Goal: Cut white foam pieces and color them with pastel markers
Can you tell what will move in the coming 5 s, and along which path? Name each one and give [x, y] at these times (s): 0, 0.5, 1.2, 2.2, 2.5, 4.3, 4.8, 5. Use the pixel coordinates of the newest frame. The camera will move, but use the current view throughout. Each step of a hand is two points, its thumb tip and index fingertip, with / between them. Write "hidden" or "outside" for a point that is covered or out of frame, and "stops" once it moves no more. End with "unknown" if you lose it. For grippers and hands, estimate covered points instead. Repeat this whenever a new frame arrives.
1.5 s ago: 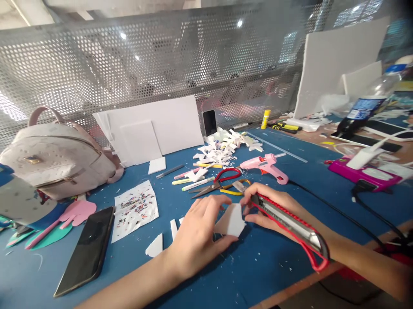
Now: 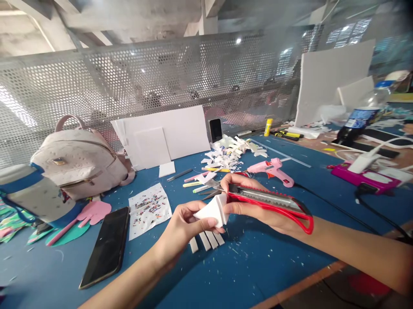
red utility knife: [266, 203] [256, 197] [265, 205] [300, 246] [296, 253] [314, 258] [267, 215] [244, 163]
white foam shape: [212, 211] [211, 215] [211, 212] [247, 243] [245, 242] [237, 245] [223, 217] [219, 216]
white foam sliver: hidden hidden hidden hidden hidden [259, 243] [242, 199] hidden
left hand: [220, 219]/[217, 220] [217, 226]/[217, 223] [195, 213]/[201, 216] [249, 263]/[243, 244] [239, 250]/[242, 244] [219, 245]/[228, 243] [213, 219]/[217, 216] [212, 217]/[216, 211]
right hand: [223, 210]/[231, 194] [221, 215]/[221, 197] [227, 204]/[232, 191] [264, 241]/[254, 234] [271, 248]/[259, 246] [279, 254]/[268, 235] [247, 209]/[243, 194] [232, 163]/[230, 152]

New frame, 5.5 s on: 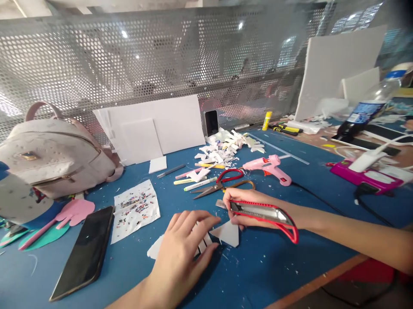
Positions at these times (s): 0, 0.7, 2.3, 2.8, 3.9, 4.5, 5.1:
red utility knife: [261, 215] [299, 226] [299, 262] hidden [306, 284] [354, 278] [254, 231]
left hand: [214, 240]/[223, 222] [224, 254]/[232, 242] [219, 255]/[234, 242] [222, 263]/[237, 247] [223, 265]/[237, 246] [237, 256]/[237, 228] [222, 242]/[227, 208]
right hand: [234, 224]/[231, 213] [251, 229]/[252, 226] [266, 251]/[266, 256] unknown

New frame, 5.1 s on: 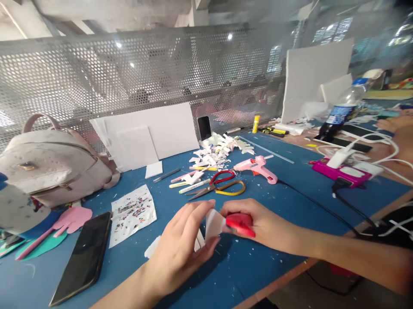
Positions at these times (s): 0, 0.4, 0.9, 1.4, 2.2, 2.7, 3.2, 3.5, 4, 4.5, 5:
red utility knife: [240, 224] [240, 208] [243, 224] [235, 206] [232, 194] [236, 206] [239, 204] [233, 202] [228, 205] [244, 163] [210, 140]
white foam shape: [214, 225] [207, 225] [206, 218] [203, 220] [200, 220] [202, 224] [200, 223] [197, 216] [195, 214] [192, 209] [189, 208]
small white foam scrap: hidden hidden hidden hidden [206, 233] [207, 237] [206, 237] [203, 227] [202, 224] [223, 177] hidden
left hand: [212, 236]/[214, 204] [206, 243]/[194, 203] [208, 235]/[193, 194] [207, 221]/[206, 219] [204, 221]/[210, 219] [206, 228]/[211, 223] [204, 226]/[207, 223] [201, 218]/[203, 213] [201, 214]/[204, 210] [194, 207]/[196, 206] [192, 205]/[190, 204]
right hand: [224, 228]/[227, 227] [215, 231]/[222, 228] [217, 227]/[224, 228] [210, 225]/[214, 221] [204, 225]/[207, 218] [207, 227]/[210, 227] [206, 227]/[210, 225] [204, 221]/[211, 217] [203, 216]/[211, 214] [219, 176]/[220, 176] [211, 144]/[216, 144]

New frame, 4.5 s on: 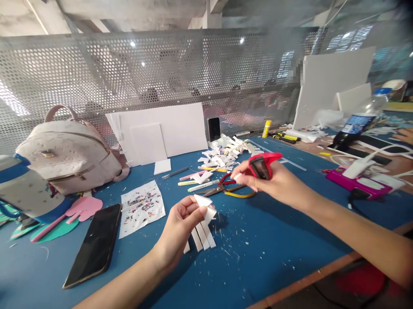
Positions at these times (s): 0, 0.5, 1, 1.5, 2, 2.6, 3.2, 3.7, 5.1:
red utility knife: [262, 166] [222, 141] [226, 147] [215, 138] [233, 206] [242, 226] [256, 243] [263, 265] [299, 264]
white foam shape: [206, 207] [202, 206] [201, 203] [199, 203] [191, 196] [193, 197] [195, 197] stops
left hand: [209, 205]/[209, 205] [207, 203]/[202, 203] [205, 201]/[200, 201] [203, 200]/[199, 200] [195, 194]/[191, 193] [197, 197]/[193, 196] [198, 198]/[194, 197] stops
right hand: [235, 177]/[234, 177] [223, 145]/[227, 145] [232, 149]/[230, 152] [217, 144]/[217, 141] [237, 221]/[237, 217] [246, 242]/[247, 241] [258, 256]/[262, 254] [269, 257]/[271, 259] [301, 263]/[304, 270]

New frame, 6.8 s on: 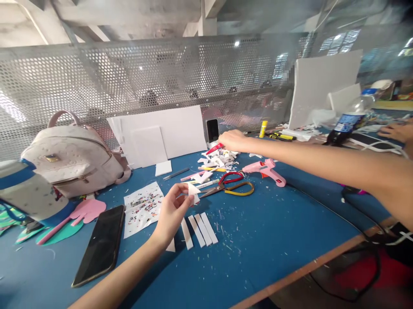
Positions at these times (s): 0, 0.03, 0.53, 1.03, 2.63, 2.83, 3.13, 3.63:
red utility knife: [215, 149] [214, 149] [270, 160] [288, 202] hidden [249, 218] [283, 213] [285, 227]
white foam shape: [194, 192] [194, 193] [224, 210] [224, 217] [223, 218] [223, 215] [226, 217] [232, 214]
left hand: [195, 194]/[192, 190] [195, 194]/[192, 190] [223, 214]/[229, 210] [223, 225]/[224, 218] [221, 234]/[223, 228] [223, 230]/[224, 226] [232, 224]/[231, 215] [237, 225]/[229, 194]
right hand: [216, 148]/[217, 144] [216, 149]/[216, 144] [239, 162]/[243, 174] [254, 208]/[256, 206] unknown

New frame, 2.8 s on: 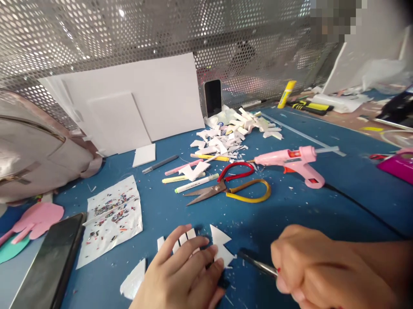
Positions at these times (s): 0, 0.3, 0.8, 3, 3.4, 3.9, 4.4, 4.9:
red utility knife: [271, 271] outside outside hidden [216, 193] [217, 246] [209, 149] [214, 125]
white foam shape: [221, 245] [226, 255] [239, 268] [220, 289] [214, 276] [215, 277] [214, 283] [213, 284]
left hand: [219, 279]/[222, 266] [235, 273]/[235, 253] [246, 285]/[234, 225] [232, 280]/[221, 274] [212, 269]/[203, 251] [211, 265]/[193, 243] [213, 271]/[195, 243] [212, 273]/[197, 247]
right hand: [292, 293]/outside [298, 285]/[316, 300] [303, 303]/[286, 302] unknown

